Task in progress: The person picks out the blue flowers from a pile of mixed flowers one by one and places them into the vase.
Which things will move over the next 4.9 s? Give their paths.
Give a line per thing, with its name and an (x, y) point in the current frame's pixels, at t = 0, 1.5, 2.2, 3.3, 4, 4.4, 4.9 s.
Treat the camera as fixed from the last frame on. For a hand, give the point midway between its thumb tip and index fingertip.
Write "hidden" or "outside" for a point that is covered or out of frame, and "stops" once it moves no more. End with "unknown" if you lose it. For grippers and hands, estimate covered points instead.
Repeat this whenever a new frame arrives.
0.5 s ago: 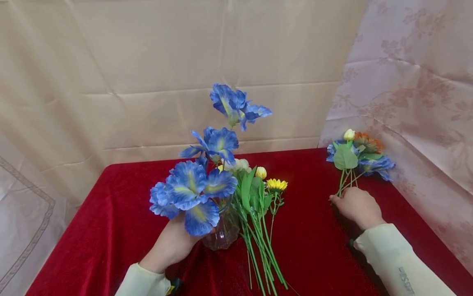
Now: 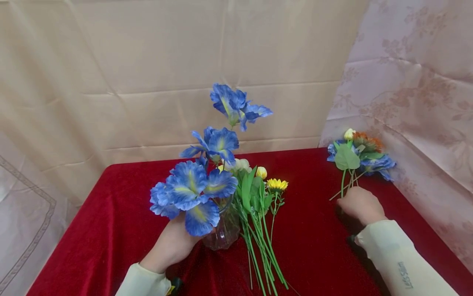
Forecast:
orange flower with broad leaves: (364, 145) (257, 161) stops
pale yellow tulip: (349, 136) (349, 136) (348, 138) (337, 124) (235, 157) stops
right hand: (344, 205) (283, 241) (329, 209) (327, 193) (279, 245) (273, 240) (274, 239)

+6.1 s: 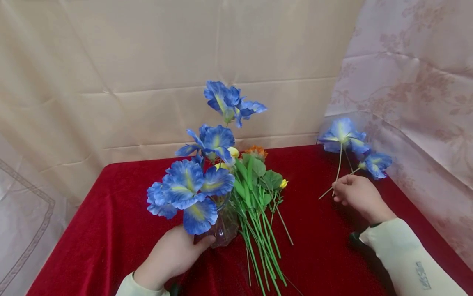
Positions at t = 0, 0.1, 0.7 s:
blue iris stem: (342, 136) (339, 125) (271, 148)
left hand: (212, 235) (212, 255) (253, 227)
right hand: (333, 186) (331, 184) (275, 222)

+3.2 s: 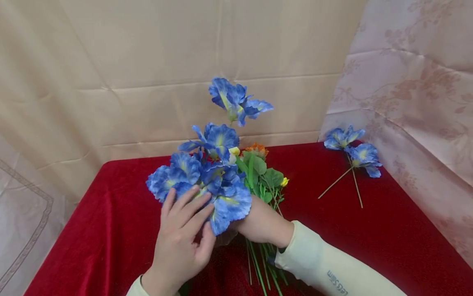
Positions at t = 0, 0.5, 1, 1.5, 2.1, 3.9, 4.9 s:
blue iris stem: (218, 197) (207, 205) stops
blue iris stem: (364, 157) (364, 157) (364, 157) (364, 140) (363, 118) (111, 178) (61, 206)
glass vase with blue irises: (225, 235) (220, 241) (223, 240) (223, 240) (223, 240) (218, 229) (218, 232)
left hand: (212, 214) (190, 214) (207, 211) (208, 212) (212, 231) (142, 195) (127, 205)
right hand: (222, 208) (294, 191) (323, 194) unknown

